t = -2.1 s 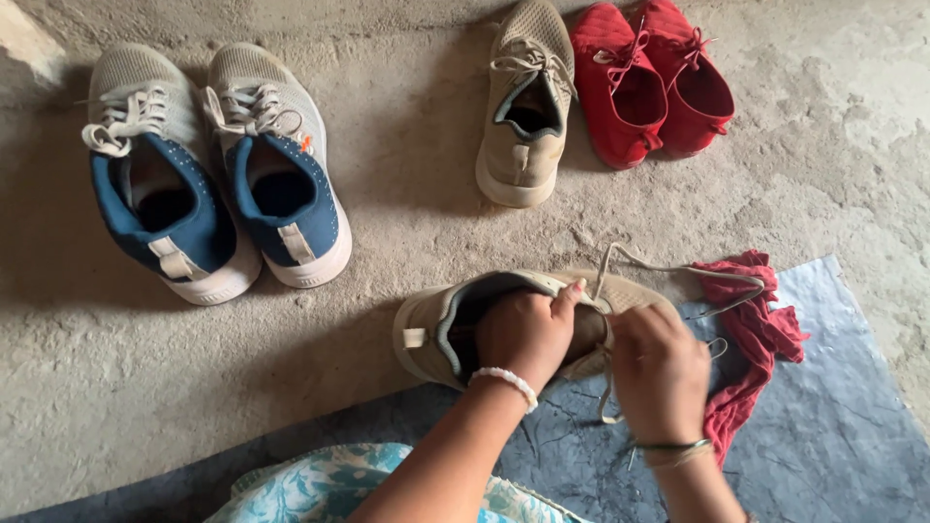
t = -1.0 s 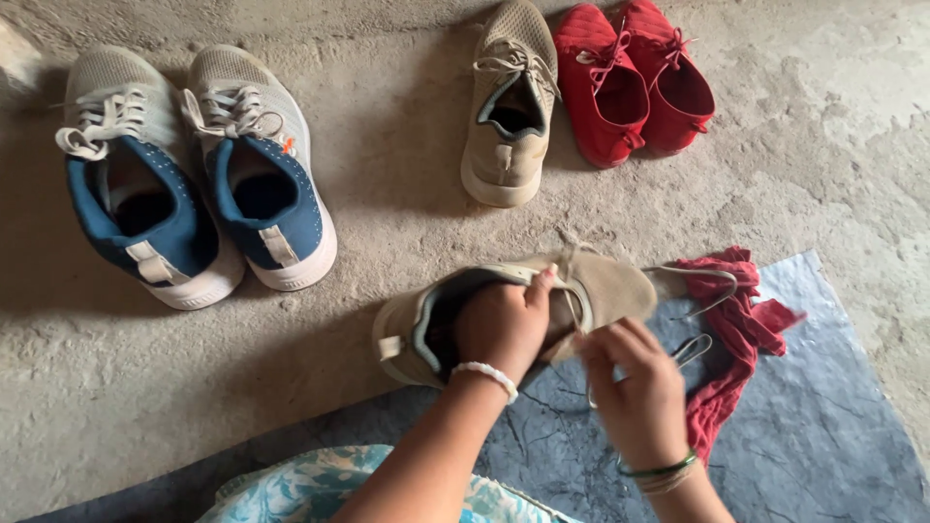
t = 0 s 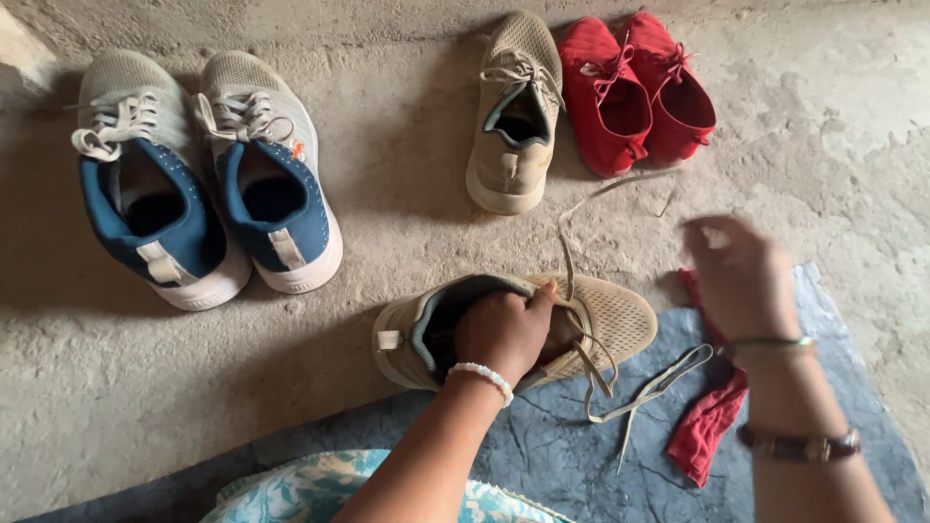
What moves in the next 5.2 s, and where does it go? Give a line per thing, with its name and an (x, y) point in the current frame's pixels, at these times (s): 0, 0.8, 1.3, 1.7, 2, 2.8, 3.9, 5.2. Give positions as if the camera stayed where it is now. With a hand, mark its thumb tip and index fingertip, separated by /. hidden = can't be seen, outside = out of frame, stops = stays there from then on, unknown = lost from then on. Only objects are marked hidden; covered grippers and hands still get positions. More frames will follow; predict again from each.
left hand: (554, 284)/(530, 327) (557, 285)/(534, 329) (557, 282)/(537, 325) (556, 282)/(534, 325) (557, 284)/(534, 323) (558, 284)/(534, 331) (560, 286)/(538, 332) (571, 294)/(541, 326)
right hand: (691, 241)/(687, 234) (582, 323)/(583, 330) (579, 324)/(577, 329) (592, 332)/(595, 345) (595, 327)/(617, 312) (584, 316)/(596, 330) (602, 322)/(611, 331) (575, 325)/(592, 333)

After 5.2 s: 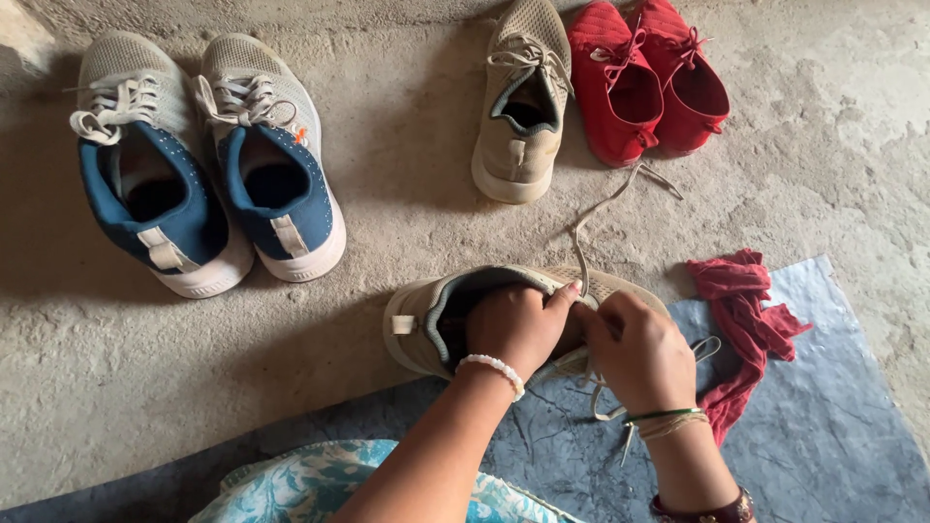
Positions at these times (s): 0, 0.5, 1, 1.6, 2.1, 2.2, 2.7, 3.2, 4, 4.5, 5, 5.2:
right hand: (582, 316)/(599, 326) (593, 322)/(590, 319) (601, 324)/(595, 323) (595, 329)/(597, 333) (610, 326)/(605, 330) (595, 331)/(595, 336) (590, 334)/(604, 354) (598, 342)/(601, 349) (606, 332)/(628, 336) (588, 317)/(608, 334) (610, 311)/(615, 335) (620, 312)/(620, 337)

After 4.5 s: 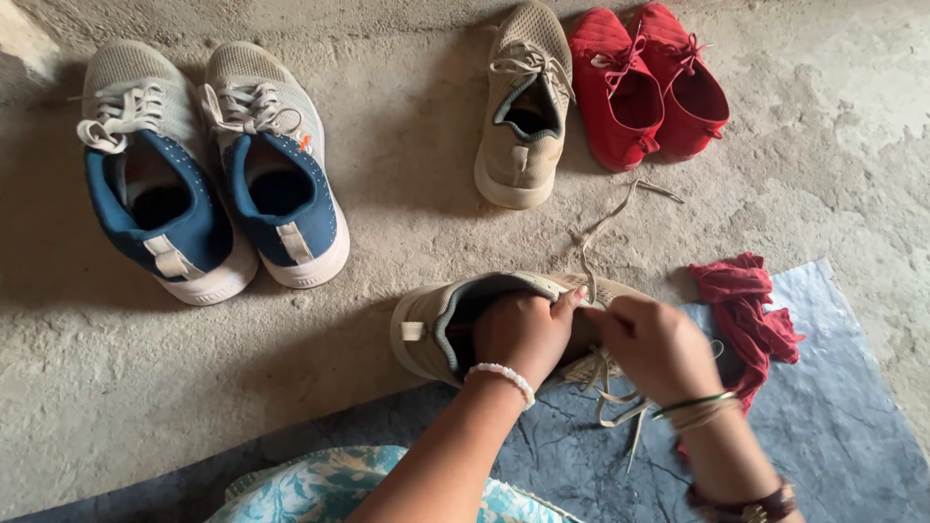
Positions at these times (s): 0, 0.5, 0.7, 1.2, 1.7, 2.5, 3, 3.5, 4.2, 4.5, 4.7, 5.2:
left hand: (580, 292)/(549, 332) (579, 292)/(546, 334) (580, 291)/(557, 324) (578, 289)/(550, 326) (584, 296)/(548, 332) (561, 319)/(566, 288) (569, 301)/(570, 292) (578, 292)/(569, 289) stops
right hand: (590, 324)/(609, 340) (611, 317)/(616, 341) (621, 318)/(621, 343) (622, 326)/(614, 335) (587, 327)/(600, 336) (584, 315)/(595, 324) (589, 327)/(585, 323) (606, 330)/(596, 328) (595, 328)/(595, 336) (622, 318)/(607, 327) (597, 331)/(600, 346) (603, 335)/(617, 350)

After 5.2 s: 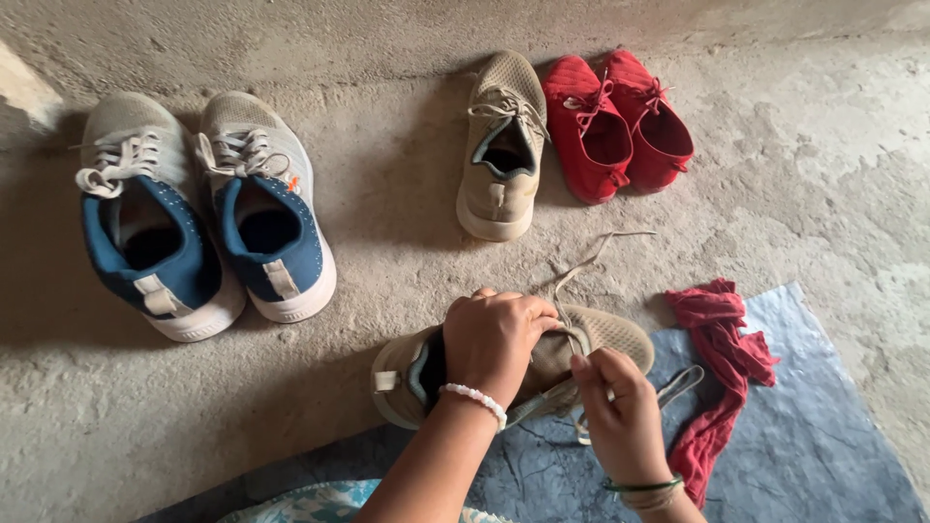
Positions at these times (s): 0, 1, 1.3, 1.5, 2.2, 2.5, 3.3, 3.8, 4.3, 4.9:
right hand: (585, 364)/(600, 378) (558, 359)/(592, 368) (575, 344)/(590, 356) (570, 350)/(583, 358) (578, 350)/(590, 367) (591, 358)/(587, 359) (598, 358)/(597, 362) (593, 360)/(604, 375) (588, 372)/(599, 384) (598, 350)/(594, 358)

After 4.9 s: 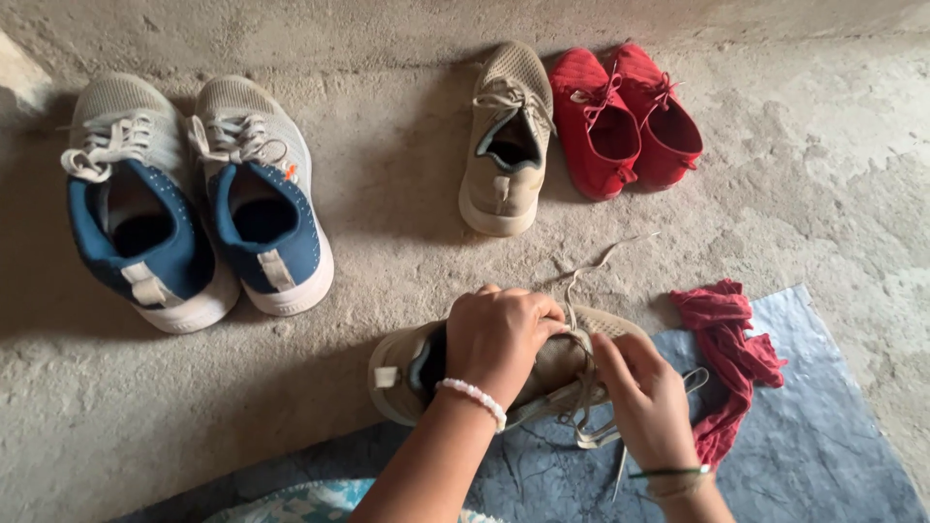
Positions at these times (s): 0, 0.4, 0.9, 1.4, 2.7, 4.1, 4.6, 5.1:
beige mesh sneaker with laces: (511, 366) (512, 366) (511, 373) (510, 378) (527, 378) (527, 380) (529, 377) (523, 369)
left hand: (563, 324)/(554, 319) (582, 334)/(580, 311) (557, 348)/(520, 319) (546, 358)/(511, 333) (559, 344)/(544, 325) (559, 341)/(549, 321) (559, 339)/(547, 319) (557, 333)/(549, 315)
right hand: (601, 347)/(597, 355) (583, 349)/(579, 361) (587, 349)/(588, 359) (567, 363)/(581, 377) (610, 360)/(605, 357) (623, 356)/(616, 367) (627, 368)/(622, 363) (574, 368)/(604, 360)

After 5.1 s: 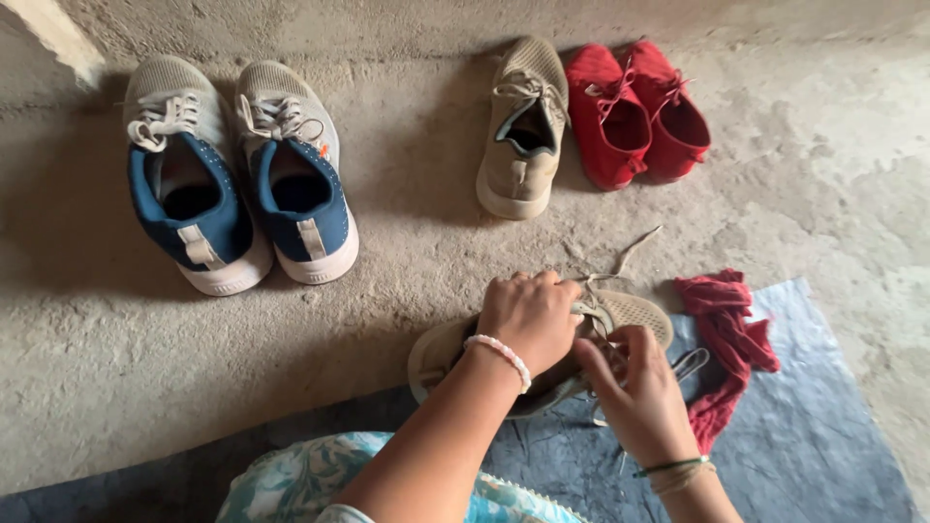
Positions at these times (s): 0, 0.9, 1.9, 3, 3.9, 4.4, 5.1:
beige mesh sneaker with laces: (539, 352) (755, 358) outside (799, 332) (735, 319) (655, 314) (645, 301)
left hand: (574, 318)/(567, 300) (683, 502)/(687, 490) outside (780, 353)/(739, 297) (722, 290)/(705, 283) (707, 315)/(672, 276) (697, 291)/(658, 277)
right hand: (590, 351)/(619, 346) (775, 352)/(800, 339) (923, 355)/outside (825, 370)/(820, 346) (728, 357)/(731, 339) (645, 345)/(644, 338) (676, 294)/(671, 297)

